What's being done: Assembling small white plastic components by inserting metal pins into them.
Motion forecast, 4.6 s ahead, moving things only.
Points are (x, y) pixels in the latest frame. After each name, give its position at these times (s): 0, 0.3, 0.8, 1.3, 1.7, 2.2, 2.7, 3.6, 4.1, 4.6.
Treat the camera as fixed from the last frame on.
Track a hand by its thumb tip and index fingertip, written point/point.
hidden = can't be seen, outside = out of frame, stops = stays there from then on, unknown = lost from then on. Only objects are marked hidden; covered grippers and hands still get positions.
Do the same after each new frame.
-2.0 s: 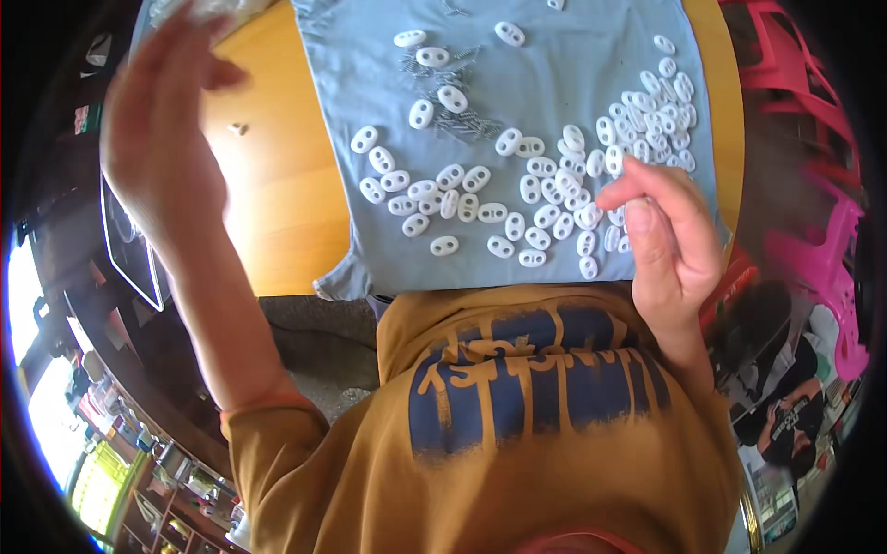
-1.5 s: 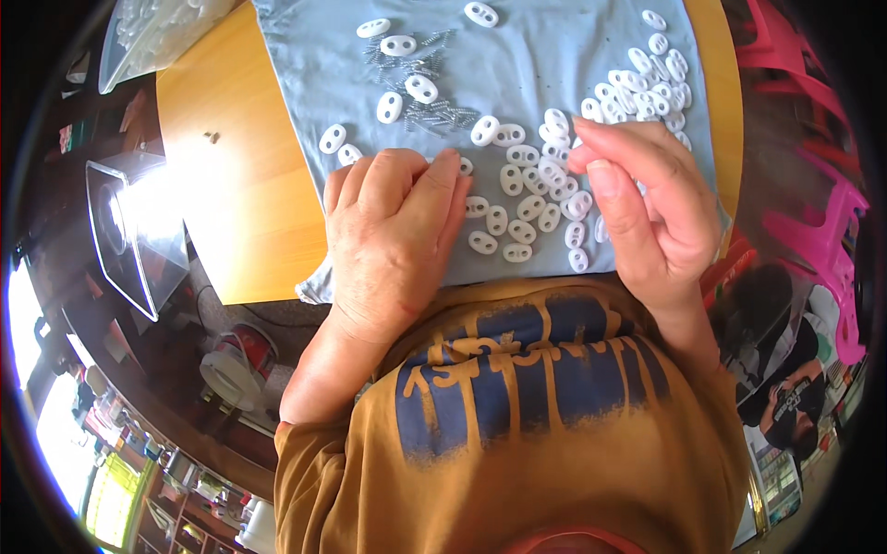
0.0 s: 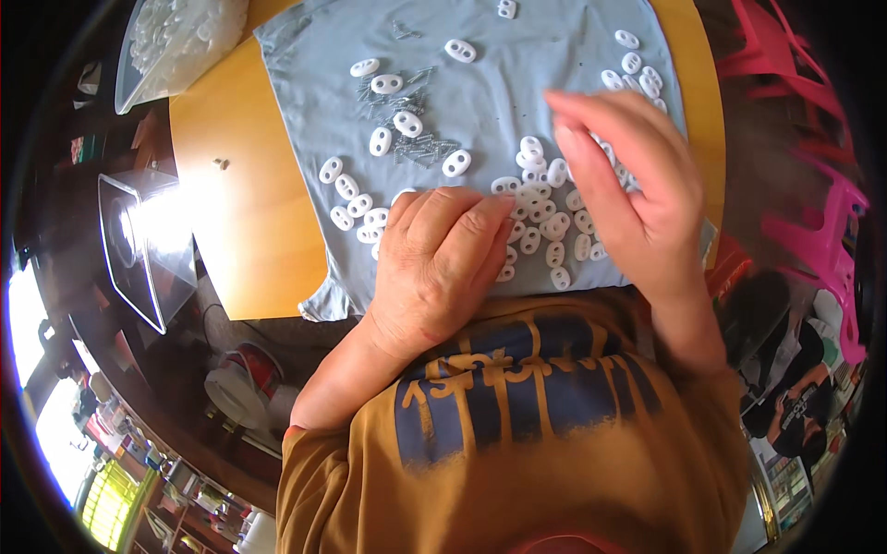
small white plastic plunger insert: (507, 8) (507, 8) (507, 8) (508, 13) (504, 33) (437, 187) (363, 212) (374, 215) stops
left hand: (491, 228)/(506, 198) (480, 258)/(491, 240) (443, 243)/(450, 218) (442, 240)/(447, 218) (413, 240)/(408, 211) (438, 216)/(441, 188) (347, 224)/(353, 211) (371, 224)/(362, 208) stops
right hand: (576, 132)/(564, 102) (467, 62)/(479, 62) (548, 14)/outside (510, 17)/(496, 6) (526, 12)/(518, 10) (463, 174)/(447, 131) (437, 137)/(428, 115) (456, 13)/(440, 3) outside outside

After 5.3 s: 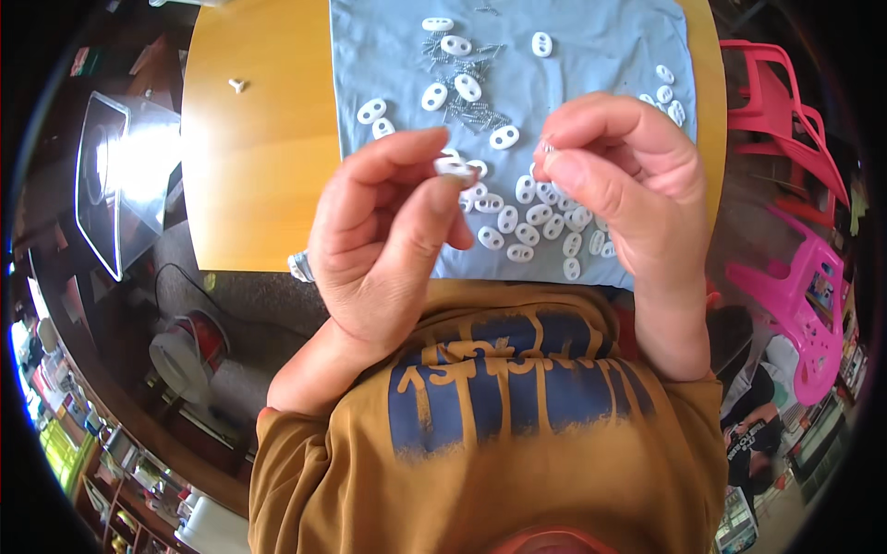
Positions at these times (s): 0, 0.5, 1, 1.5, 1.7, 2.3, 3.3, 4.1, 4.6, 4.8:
small white plastic plunger insert: (453, 168) (474, 179) (494, 191) (487, 202) (484, 206) (425, 214) (478, 208) (443, 210) (412, 252) (414, 254)
small metal spring: (547, 148) (521, 193) (517, 199) (502, 208) (499, 208) (446, 218) (503, 209) (463, 208) (429, 251) (430, 252)
white oval two-hole housing: hidden hidden hidden hidden hidden hidden (525, 188) (478, 189) stops
right hand: (565, 166)/(560, 137) (538, 208)/(530, 177) (537, 211)/(523, 172) (534, 210)/(513, 187) (520, 221)/(506, 190) (519, 214)/(517, 192) (558, 184)/(520, 160) (528, 177)/(518, 144) (522, 189)/(516, 168) (520, 239)/(516, 220)

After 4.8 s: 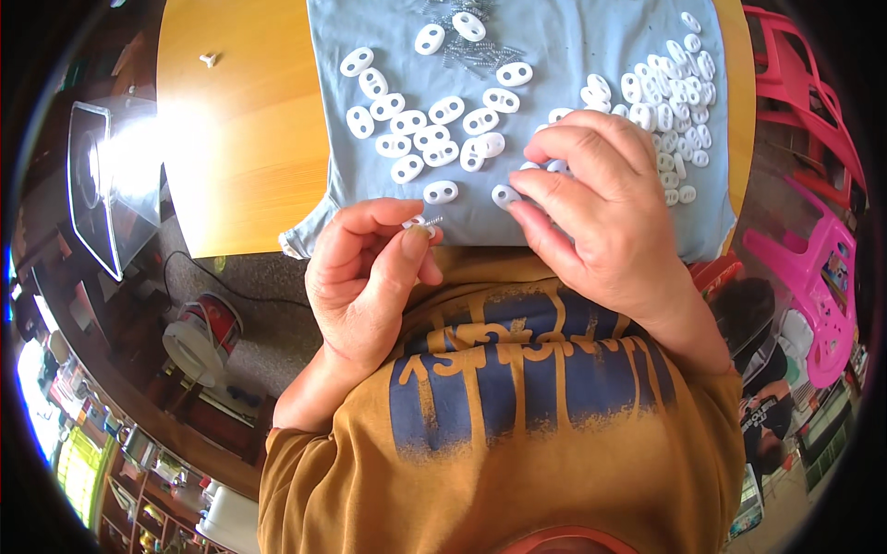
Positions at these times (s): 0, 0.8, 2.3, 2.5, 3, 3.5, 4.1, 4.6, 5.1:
small white plastic plunger insert: (414, 223) (426, 219) (481, 192) (484, 193) (489, 205) (497, 203) (512, 226) (523, 245) (502, 224)
white oval two-hole housing: hidden hidden (507, 176) (510, 178) (504, 189) (504, 178) (515, 199) (525, 227) (506, 213)
left hand: (413, 238)/(410, 207) (422, 230)/(419, 198) (478, 222)/(469, 165) (486, 225)/(467, 153) (482, 237)/(467, 141) (473, 233)/(460, 121) (477, 254)/(481, 153) (494, 261)/(506, 189) (481, 242)/(489, 183)
right hand: (539, 202)/(534, 180) (516, 173)/(523, 170) (538, 193)/(514, 158) (546, 185)/(521, 145) (543, 191)/(504, 162) (518, 244)/(490, 149) (526, 256)/(495, 154) (534, 270)/(504, 182) (509, 236)/(494, 174)

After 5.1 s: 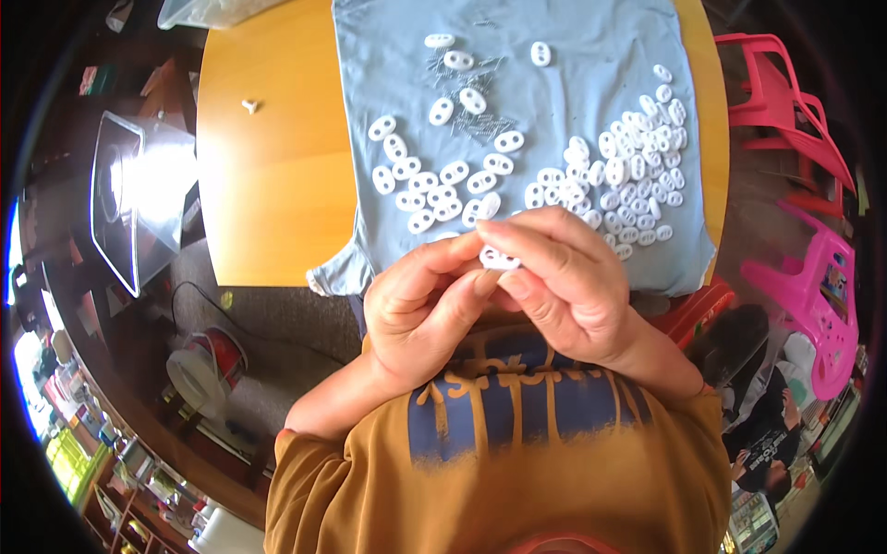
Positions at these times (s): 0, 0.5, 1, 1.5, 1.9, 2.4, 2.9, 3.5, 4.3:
small white plastic plunger insert: (498, 265) (465, 226) hidden hidden hidden hidden hidden hidden hidden
white oval two-hole housing: (500, 256) (468, 218) hidden hidden hidden hidden hidden hidden hidden
light blue cloth: (521, 119) (521, 119) (521, 119) (521, 119) (521, 119) (521, 119) (521, 119) (523, 118) (556, 118)
left hand: (481, 280)/(488, 232) (450, 237)/(455, 199) unknown
right hand: (503, 274)/(490, 225) (578, 229)/(577, 174) (669, 193)/(678, 160) (612, 172)/(644, 134) (559, 201)/(563, 133) (527, 234)/(533, 151) (724, 141)/(754, 120) (712, 160)/(724, 148) (547, 260)/(556, 208)

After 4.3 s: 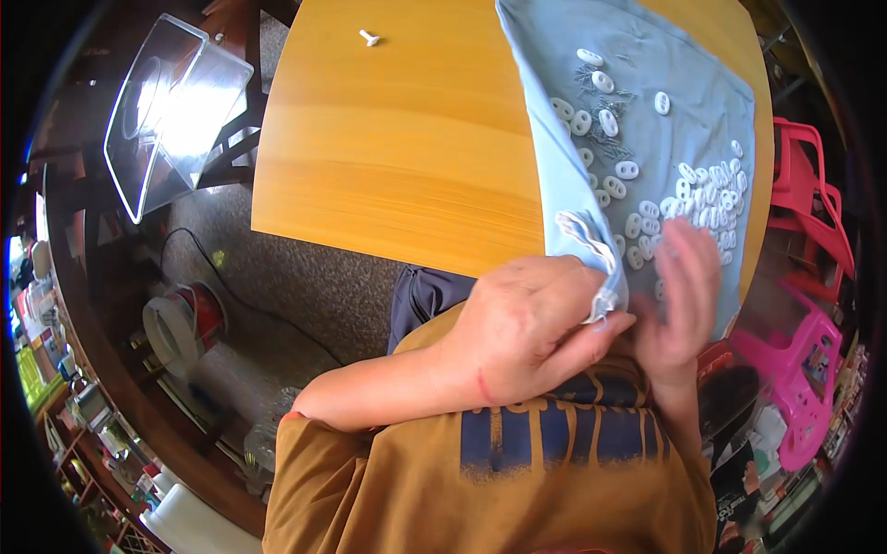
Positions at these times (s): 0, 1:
light blue cloth: (644, 163) (600, 135)
left hand: (604, 322)/(600, 308) (436, 88)/(424, 45)
right hand: (637, 287)/(660, 243) (611, 210)/(664, 147)

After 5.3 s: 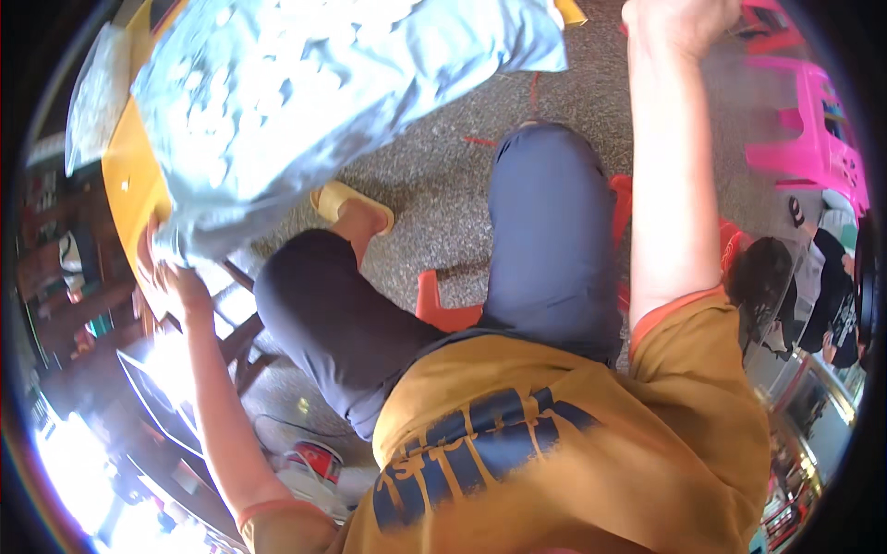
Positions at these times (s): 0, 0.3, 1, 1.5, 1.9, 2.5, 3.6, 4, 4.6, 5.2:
left hand: (171, 240)/(153, 220) (166, 249)/(144, 233) (381, 184)/(367, 174) (370, 231)/(366, 236) stops

